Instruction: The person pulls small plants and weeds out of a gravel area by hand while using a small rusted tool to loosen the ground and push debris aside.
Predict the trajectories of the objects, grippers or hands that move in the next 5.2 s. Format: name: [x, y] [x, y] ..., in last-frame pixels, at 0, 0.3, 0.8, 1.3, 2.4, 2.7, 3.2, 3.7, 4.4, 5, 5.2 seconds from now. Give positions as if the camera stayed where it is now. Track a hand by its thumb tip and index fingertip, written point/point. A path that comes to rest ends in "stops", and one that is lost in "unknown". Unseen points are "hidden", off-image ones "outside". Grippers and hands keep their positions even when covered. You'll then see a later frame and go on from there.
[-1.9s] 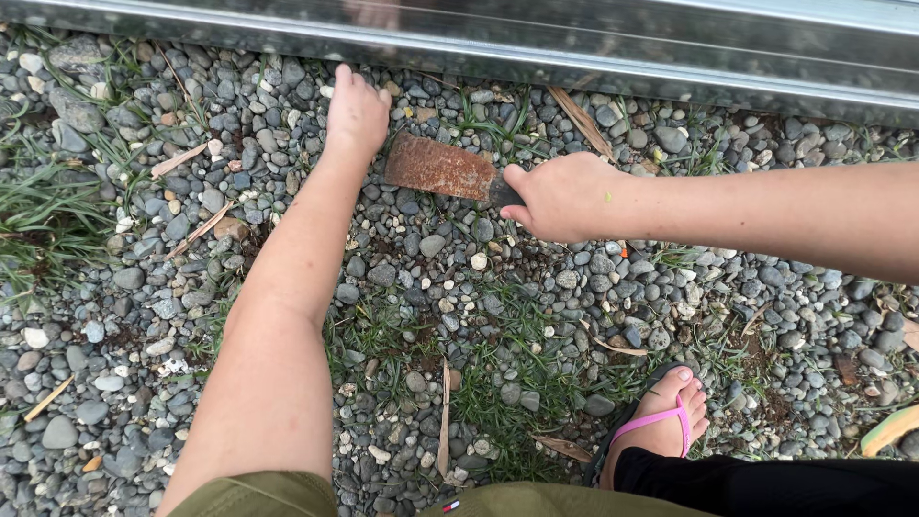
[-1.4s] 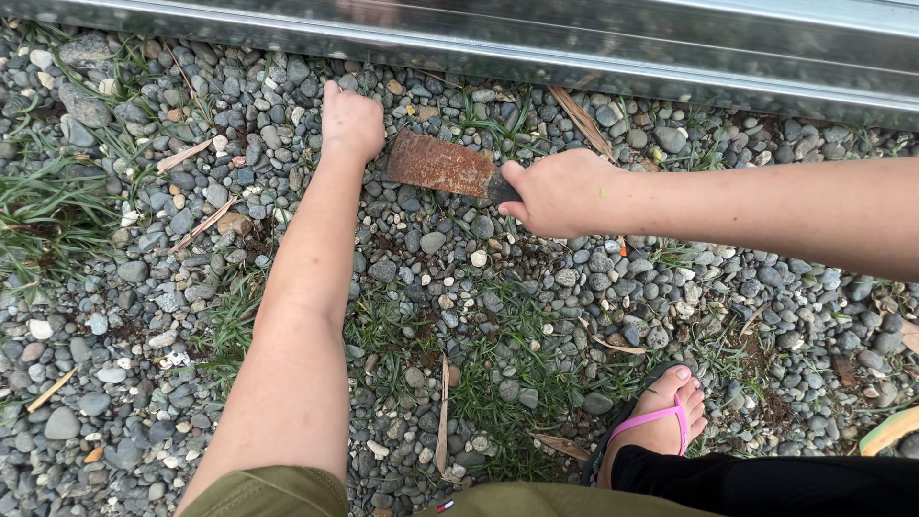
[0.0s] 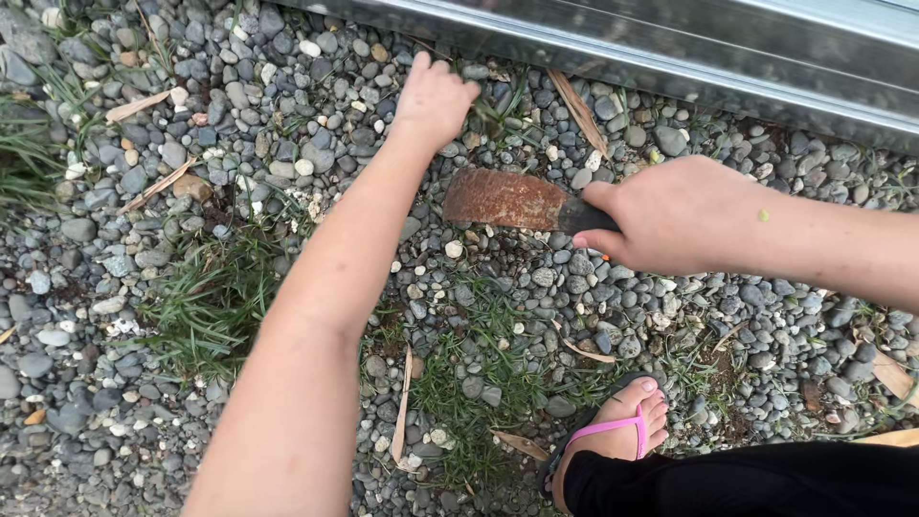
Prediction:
rusty blade with black handle: [526, 203] [534, 193] [541, 200] [558, 214] [563, 219] [564, 218] [560, 216] [558, 219] [557, 221] [543, 211] [522, 202]
grass tuft with soil on its roots: [491, 115] [491, 115] [491, 115] [491, 115] [491, 115] [491, 115] [467, 112] [469, 118] [422, 101] [361, 111] [271, 136]
left hand: [453, 103]/[463, 101] [456, 108]/[452, 102] [447, 106]/[441, 103] [444, 108]/[431, 100] [441, 100]/[432, 97] [438, 101]/[432, 106] [455, 123]/[435, 114] [439, 110]/[433, 113] [414, 104]/[400, 112] [346, 112]/[338, 114] [280, 140]/[263, 143]
right hand: [579, 241]/[601, 205] [585, 238]/[611, 205] [596, 244]/[624, 216] [613, 258]/[644, 233] [612, 266]/[647, 241] [610, 264]/[644, 236] [610, 257]/[642, 232] [606, 263]/[633, 230] [606, 261]/[637, 228] [590, 253]/[632, 223] [575, 243]/[607, 198]

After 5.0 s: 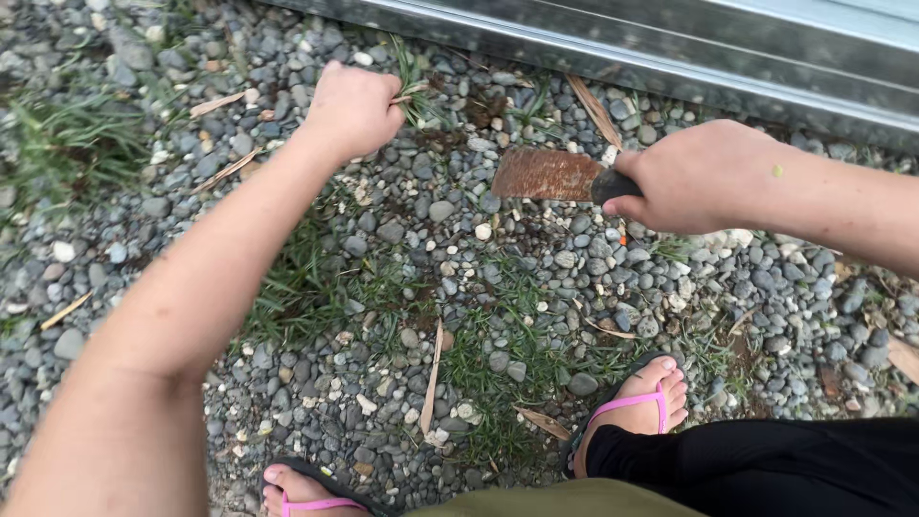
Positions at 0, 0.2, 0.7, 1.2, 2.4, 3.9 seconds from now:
rusty blade with black handle: [566, 177] [548, 169] [539, 183] [623, 192] [668, 193] [633, 191]
grass tuft with soil on its roots: [412, 90] [344, 101] [268, 267] hidden hidden hidden
small bunch of green grass: hidden hidden hidden hidden [534, 111] [490, 166]
left hand: [393, 102]/[386, 105] [339, 119]/[322, 125] [232, 296]/[245, 239] [356, 193]/[362, 177] [516, 118]/[511, 111] [493, 154]/[474, 172]
right hand: [608, 209]/[646, 188] [595, 200]/[622, 167] [588, 211]/[619, 180] [673, 237]/[718, 217] [714, 240]/[742, 219] [680, 231]/[711, 207]

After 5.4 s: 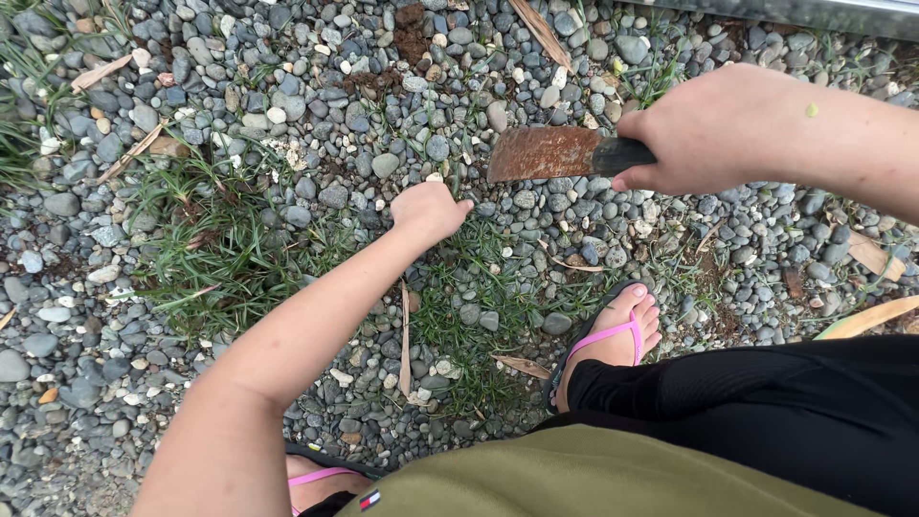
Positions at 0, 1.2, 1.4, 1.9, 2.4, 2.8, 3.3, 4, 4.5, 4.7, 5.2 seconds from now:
rusty blade with black handle: [567, 154] [578, 143] [574, 140] [480, 142] [548, 167] [557, 174] [566, 177] [589, 170] [588, 142] [581, 144] [580, 146]
small bunch of green grass: [467, 215] [404, 147] [364, 131] [182, 225] hidden hidden hidden hidden hidden hidden hidden
left hand: [472, 206]/[437, 207] [396, 159]/[394, 162] [351, 144]/[342, 144] [171, 246]/[168, 224] [378, 132]/[372, 128] [426, 123]/[425, 124] [430, 133]/[427, 130] [432, 106]/[430, 106] [398, 47]/[388, 53] [438, 68]/[433, 69] [457, 88]/[453, 81]
right hand: [619, 187]/[656, 151] [631, 174]/[658, 134] [628, 172]/[648, 128] [549, 174]/[578, 130] [602, 212]/[635, 179] [610, 216]/[633, 187] [614, 220]/[643, 194] [636, 213]/[668, 187] [640, 185]/[661, 153] [636, 186]/[658, 155] [634, 187]/[665, 161]

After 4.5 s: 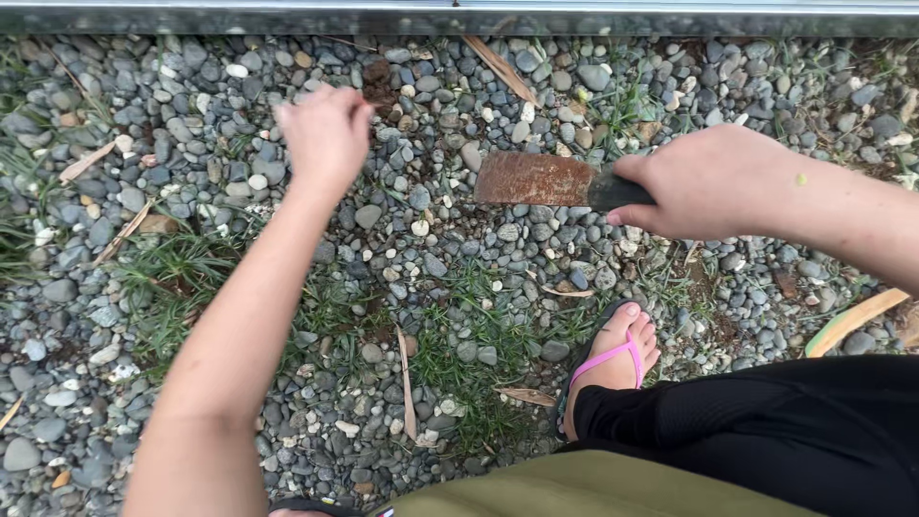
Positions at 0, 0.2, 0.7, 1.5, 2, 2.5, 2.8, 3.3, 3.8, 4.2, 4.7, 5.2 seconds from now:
rusty blade with black handle: [557, 182] [549, 185] [550, 187] [535, 187] [419, 172] [373, 159] [324, 113] [341, 131] [345, 134] [360, 137] [373, 141] [383, 142]
thin green weed sprigs: hidden hidden hidden hidden [256, 137] [261, 148] [279, 144] [239, 133] [274, 131] [282, 133] [267, 130] [185, 78]
left hand: [366, 106]/[357, 112] [408, 117]/[404, 119] [430, 131]/[425, 125] [340, 116]/[330, 117] [261, 149]/[244, 143] [256, 154]/[250, 155] [280, 155]/[275, 156] [207, 134]/[213, 134] [255, 129]/[254, 129] [266, 135]/[255, 129] [258, 131]/[252, 127] [165, 84]/[159, 85]
right hand: [611, 221]/[629, 185] [607, 223]/[626, 188] [606, 223]/[634, 192] [593, 221]/[618, 184] [482, 198]/[509, 154] [434, 176]/[454, 135] [386, 135]/[410, 92] [398, 153]/[417, 110] [402, 156]/[423, 114] [418, 160]/[438, 115] [432, 162]/[448, 119] [439, 162]/[459, 122]

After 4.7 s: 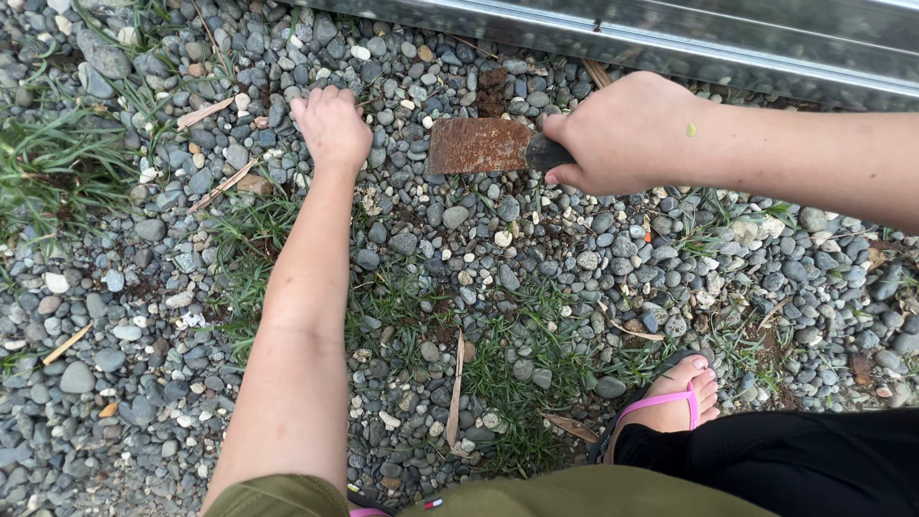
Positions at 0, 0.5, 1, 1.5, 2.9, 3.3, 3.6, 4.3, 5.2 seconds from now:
rusty blade with black handle: [497, 146] [506, 149] [537, 197] [522, 244] [579, 218] [605, 227] [607, 227] [607, 237] [612, 294]
thin green weed sprigs: [365, 111] [310, 48] [314, 170] [312, 246] hidden hidden hidden hidden hidden
small handful of grass blades: hidden hidden hidden hidden hidden hidden hidden [413, 167] [481, 226]
left hand: [356, 111]/[351, 106] [291, 50]/[284, 50] [294, 171]/[284, 159] [300, 254]/[302, 236] [436, 145]/[438, 144] [450, 154]/[447, 144] [442, 138]/[434, 136] [406, 163]/[394, 162] [484, 240]/[460, 231]
right hand: [554, 178]/[576, 139] [560, 179]/[585, 143] [582, 244]/[621, 212] [562, 283]/[613, 262] [624, 257]/[664, 226] [650, 273]/[688, 246] [650, 273]/[688, 247] [650, 279]/[684, 248] [660, 345]/[688, 314]

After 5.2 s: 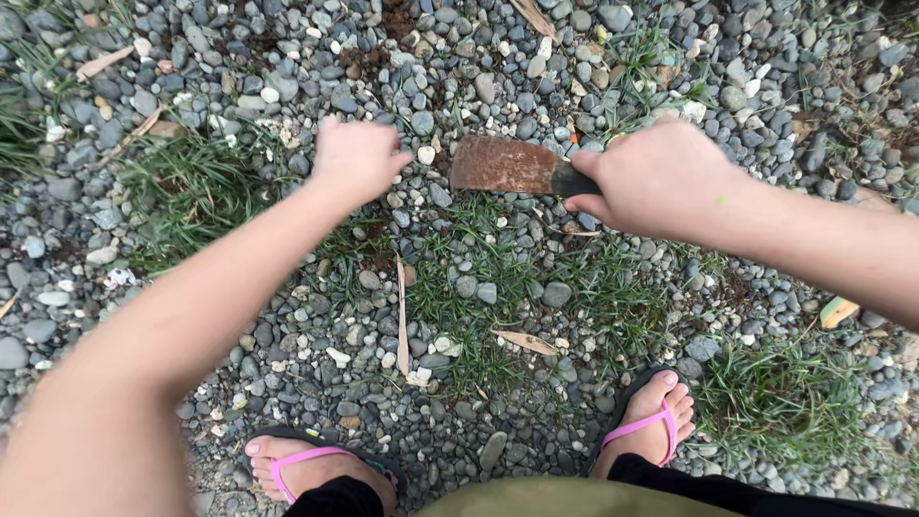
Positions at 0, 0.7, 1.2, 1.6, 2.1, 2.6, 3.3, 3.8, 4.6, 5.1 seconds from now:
rusty blade with black handle: [523, 168] [538, 180] [544, 178] [561, 156] [586, 157] [592, 184] [594, 196] [607, 208] [607, 210] [574, 186]
small handful of grass blades: [405, 145] [435, 141] [429, 148] [431, 143] [475, 201] [487, 226] [468, 181] [500, 220] [448, 165] [330, 182]
left hand: [409, 157]/[385, 154] [421, 133]/[422, 131] [421, 149]/[418, 149] [424, 143]/[420, 142] [485, 212]/[451, 210] [470, 218]/[462, 218] [466, 193]/[450, 190] [487, 209]/[477, 209] [436, 158]/[427, 168] [313, 188]/[309, 185]
right hand: [574, 208]/[602, 176] [593, 220]/[615, 179] [599, 222]/[627, 180] [613, 198]/[648, 162] [637, 194]/[677, 163] [645, 216]/[685, 187] [646, 228]/[677, 195] [660, 251]/[692, 215] [660, 251]/[694, 218] [637, 227]/[670, 187]

